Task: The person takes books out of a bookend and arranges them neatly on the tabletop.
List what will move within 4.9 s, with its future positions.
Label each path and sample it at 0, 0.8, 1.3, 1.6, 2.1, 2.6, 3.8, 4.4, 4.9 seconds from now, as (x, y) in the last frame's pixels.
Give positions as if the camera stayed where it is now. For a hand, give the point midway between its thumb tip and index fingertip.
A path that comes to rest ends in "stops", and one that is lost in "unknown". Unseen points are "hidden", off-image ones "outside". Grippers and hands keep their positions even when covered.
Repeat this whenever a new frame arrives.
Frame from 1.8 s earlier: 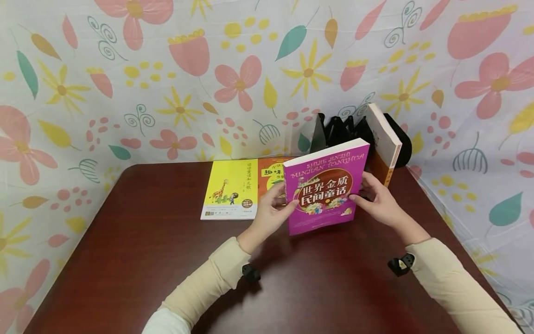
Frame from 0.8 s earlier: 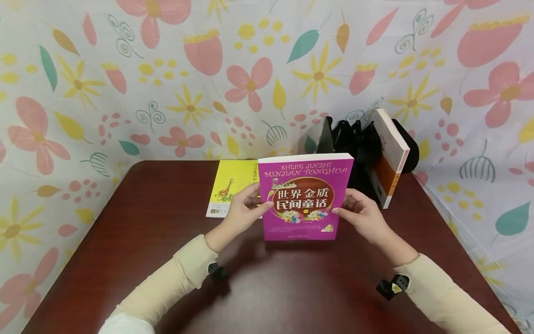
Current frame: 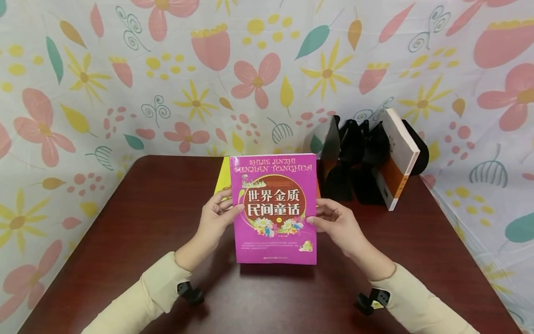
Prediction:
magenta fairy tale book: (275, 209) (246, 217) (232, 221) (221, 219) (205, 219) (186, 214) (175, 215) stops
left hand: (249, 198) (219, 211) (207, 218) (198, 219) (180, 221) (164, 215) (159, 213) (161, 217) (166, 229)
right hand: (318, 210) (288, 217) (272, 218) (261, 221) (243, 231) (224, 228) (205, 231) (206, 234) (202, 236)

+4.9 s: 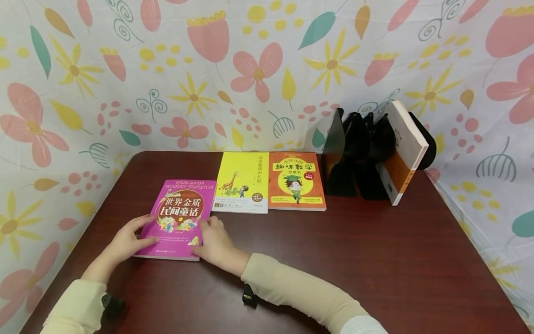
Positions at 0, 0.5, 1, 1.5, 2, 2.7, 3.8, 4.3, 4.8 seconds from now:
magenta fairy tale book: (178, 217) (179, 217) (179, 216) (183, 206) (188, 198) (187, 191) (189, 179) (191, 176) (192, 174)
left hand: (166, 229) (173, 248) (175, 247) (175, 237) (174, 227) (171, 218) (168, 202) (170, 197) (171, 195)
right hand: (204, 236) (193, 250) (197, 249) (202, 240) (208, 228) (213, 214) (212, 208) (214, 202) (216, 199)

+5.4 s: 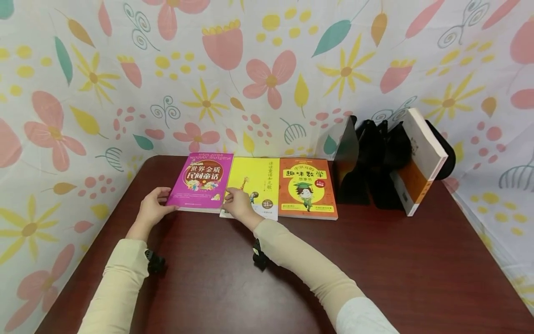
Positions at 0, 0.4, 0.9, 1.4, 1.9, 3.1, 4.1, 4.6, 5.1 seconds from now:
left hand: (181, 197) (188, 191) (204, 184) (227, 185) (255, 185) (311, 160) (358, 154) (370, 152) (370, 150)
right hand: (232, 197) (234, 194) (248, 186) (269, 181) (299, 174) (385, 173) (442, 172) stops

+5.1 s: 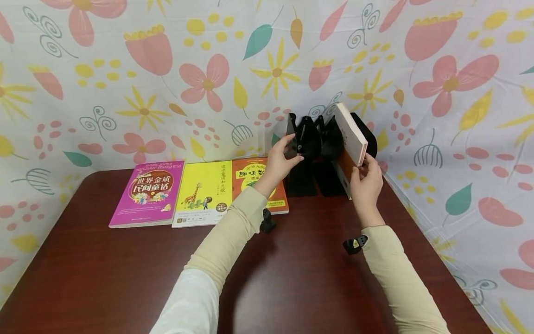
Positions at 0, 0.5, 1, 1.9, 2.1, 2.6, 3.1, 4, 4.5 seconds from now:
white and orange illustrated book: (350, 148) (351, 148) (352, 150) (356, 160) (357, 161) (359, 166) (360, 171) (359, 179) (350, 184)
left hand: (307, 145) (307, 146) (307, 147) (306, 149) (306, 149) (306, 149) (306, 150) (331, 155) (368, 173)
right hand: (368, 160) (365, 162) (367, 166) (373, 176) (374, 178) (375, 183) (375, 190) (370, 201) (360, 204)

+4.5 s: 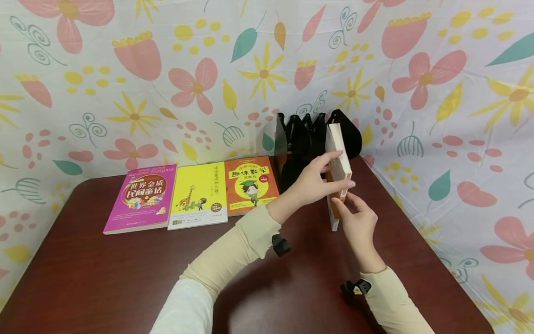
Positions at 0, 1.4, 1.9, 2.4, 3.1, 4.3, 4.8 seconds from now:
white and orange illustrated book: (337, 176) (337, 177) (329, 182) (321, 191) (314, 199) (271, 226) (271, 239)
left hand: (353, 165) (336, 162) (319, 160) (306, 166) (290, 166) (243, 182) (240, 222)
right hand: (348, 195) (337, 195) (340, 193) (356, 181) (347, 205) (312, 233) (309, 246)

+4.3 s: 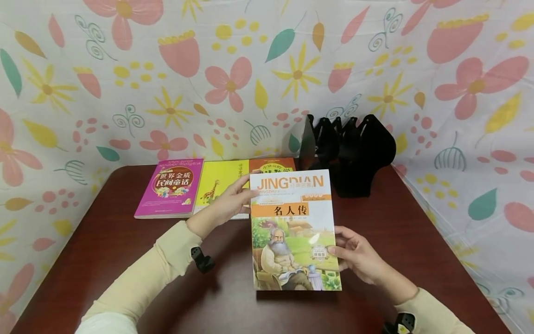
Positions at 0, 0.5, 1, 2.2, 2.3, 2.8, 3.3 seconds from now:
white and orange illustrated book: (294, 229) (292, 242) (286, 255) stops
left hand: (268, 182) (262, 222) (257, 236) (259, 244) stops
right hand: (336, 241) (332, 253) (323, 264) (322, 268) (323, 268) (323, 262) (323, 258)

